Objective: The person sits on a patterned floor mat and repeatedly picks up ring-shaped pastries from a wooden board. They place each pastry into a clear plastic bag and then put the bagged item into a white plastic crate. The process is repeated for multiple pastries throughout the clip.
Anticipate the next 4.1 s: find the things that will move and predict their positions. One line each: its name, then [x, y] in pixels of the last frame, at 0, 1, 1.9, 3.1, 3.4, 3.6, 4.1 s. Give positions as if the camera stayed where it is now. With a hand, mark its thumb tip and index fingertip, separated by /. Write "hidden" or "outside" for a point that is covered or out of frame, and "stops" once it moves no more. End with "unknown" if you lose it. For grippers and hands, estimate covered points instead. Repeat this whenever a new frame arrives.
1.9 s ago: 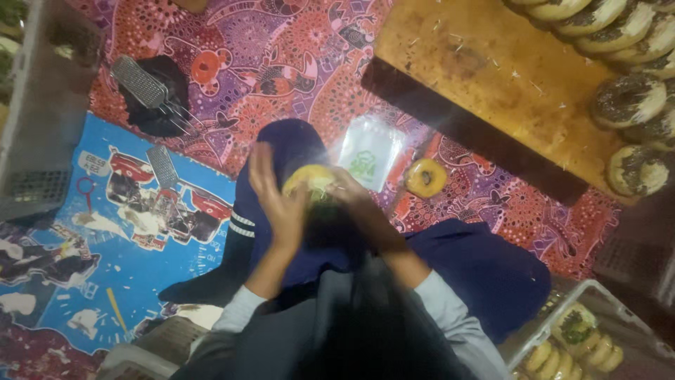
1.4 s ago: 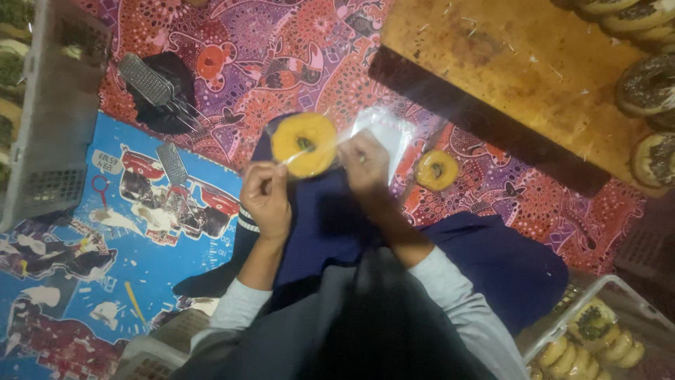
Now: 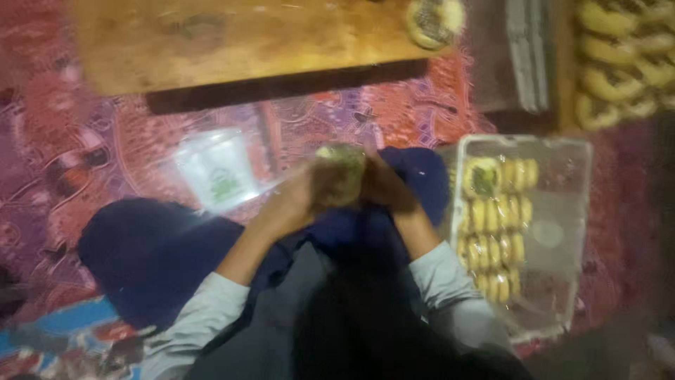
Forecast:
bagged ring pastry: [340, 174] [472, 234] stops
ring pastry with chocolate and cheese topping: outside outside outside [336, 62] [308, 45] [295, 61] [159, 196]
clear plastic bag with green logo: [216, 169] [230, 176] [363, 76] [254, 7] [293, 29] [287, 64] [134, 222]
left hand: [333, 198]/[332, 168] [283, 176]/[290, 165] [345, 127]/[334, 111] [212, 24]/outside [301, 69]/[297, 30] [324, 119]/[255, 83] [196, 205]/[187, 191]
right hand: [363, 167]/[349, 158] [325, 160]/[337, 128] [346, 119]/[345, 86] [321, 93]/[351, 31] [295, 87]/[336, 28] [294, 91]/[325, 34] [213, 177]/[201, 146]

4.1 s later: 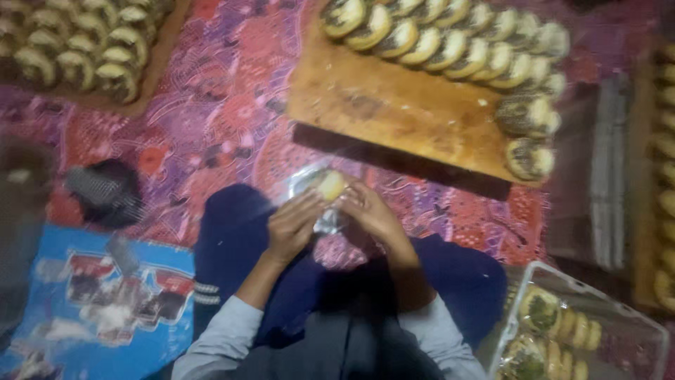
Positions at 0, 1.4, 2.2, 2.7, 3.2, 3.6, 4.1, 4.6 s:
ring pastry with chocolate and cheese topping: [329, 188] [259, 254] [333, 213] [361, 199] stops
ring pastry with chocolate and cheese topping: [344, 16] [344, 16] [344, 16] [344, 16] [344, 16] [344, 16] [351, 25] [316, 83]
clear plastic bag with green logo: [329, 190] [256, 251] [332, 213] [361, 199] stops
clear plastic bag with green logo: [311, 198] [311, 198] [311, 198] [330, 202] [346, 154] [327, 63] [292, 56] [297, 62]
left hand: [319, 213]/[323, 199] [223, 231]/[243, 227] [311, 216]/[309, 213] [333, 194]/[329, 188] [341, 172]/[342, 156] [325, 91]/[341, 82] [272, 46]/[281, 42] [259, 63]/[278, 44]
right hand: [337, 200]/[337, 178] [284, 227]/[272, 229] [351, 207]/[347, 208] [345, 183]/[350, 175] [340, 166]/[343, 141] [324, 88]/[326, 59] [346, 43]/outside [310, 103]/[334, 68]

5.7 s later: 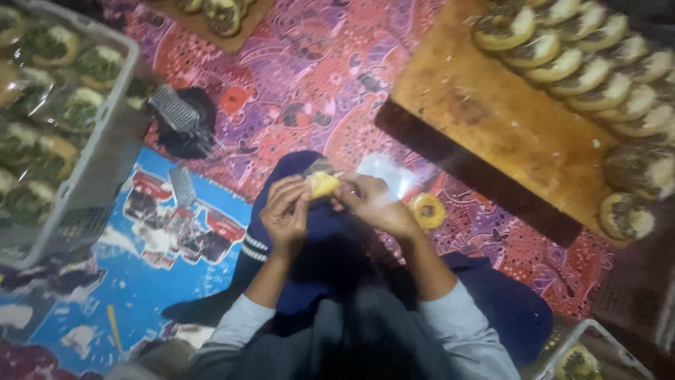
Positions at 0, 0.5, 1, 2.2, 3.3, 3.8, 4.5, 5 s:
ring pastry with chocolate and cheese topping: [322, 184] [297, 214] [317, 207] [323, 193] [322, 231] [320, 232] [426, 222] [443, 229]
clear plastic bag with green logo: [324, 184] [299, 215] [325, 205] [320, 196] [318, 232] [315, 233] [422, 223] [431, 227]
left hand: [305, 191]/[305, 186] [292, 199]/[296, 190] [299, 198]/[304, 192] [293, 206]/[292, 213] [299, 241]/[289, 258] [294, 242]/[288, 259] [391, 219]/[389, 218] [425, 235]/[422, 216]
right hand: [336, 192]/[335, 185] [305, 201]/[300, 189] [362, 177]/[359, 162] [348, 187]/[344, 194] [386, 225]/[390, 219] [386, 218]/[380, 219] [416, 233]/[421, 225] [457, 232]/[460, 227]

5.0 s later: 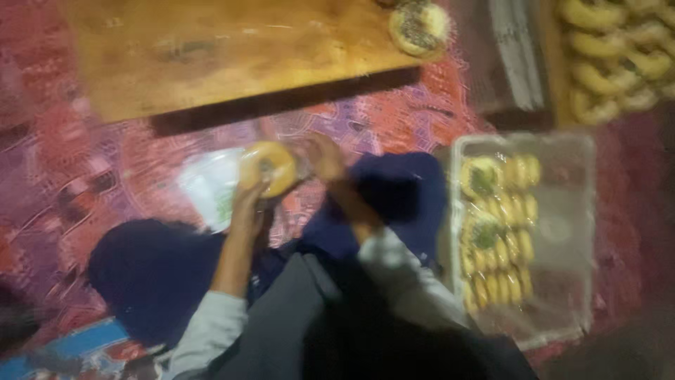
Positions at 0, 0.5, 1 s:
ring pastry with chocolate and cheese topping: [268, 169] [482, 181] [516, 170]
clear plastic bag with green logo: [268, 169] [480, 180] [516, 170]
left hand: [270, 179]/[260, 161] [350, 194]/[352, 175] [212, 190]/[212, 189]
right hand: [305, 144]/[306, 137] [476, 202]/[485, 187] [499, 162]/[526, 158]

